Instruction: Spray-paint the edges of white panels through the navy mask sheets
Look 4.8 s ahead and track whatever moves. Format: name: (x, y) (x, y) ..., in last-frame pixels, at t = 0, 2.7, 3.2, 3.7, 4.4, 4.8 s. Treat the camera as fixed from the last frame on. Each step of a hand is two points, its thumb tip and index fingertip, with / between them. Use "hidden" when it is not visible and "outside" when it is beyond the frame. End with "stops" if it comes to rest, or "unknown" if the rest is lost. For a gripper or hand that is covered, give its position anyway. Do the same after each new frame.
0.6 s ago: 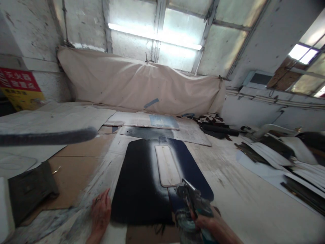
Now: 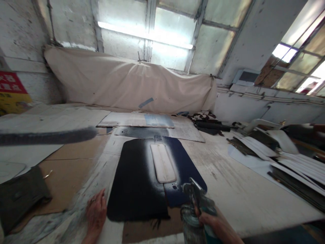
spray gun with teal handle: (196, 207) (53, 177) (59, 176) (57, 179) stops
black mask sheet: (136, 182) (136, 182) (136, 182) (136, 182) (134, 165) (135, 164)
right hand: (201, 217)/(200, 214) (21, 218)/(42, 175) (35, 215)/(70, 167) (156, 206)/(159, 183) (185, 200)/(177, 195) (155, 177)/(156, 178)

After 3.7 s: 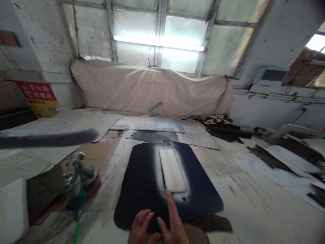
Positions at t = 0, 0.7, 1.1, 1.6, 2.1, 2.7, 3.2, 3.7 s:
black mask sheet: (141, 183) (141, 170) (143, 168) (130, 172) (138, 174) (142, 175) hidden hidden
left hand: (159, 237)/(156, 214) (149, 177)/(149, 178) (138, 165)/(139, 166) (110, 167)/(111, 168) (118, 179)/(117, 176) (157, 185)/(151, 170) unknown
right hand: (163, 218)/(166, 193) (196, 214)/(187, 208) (162, 185)/(164, 186) (166, 176)/(167, 177) (165, 173)/(168, 174) (166, 174)/(165, 175) unknown

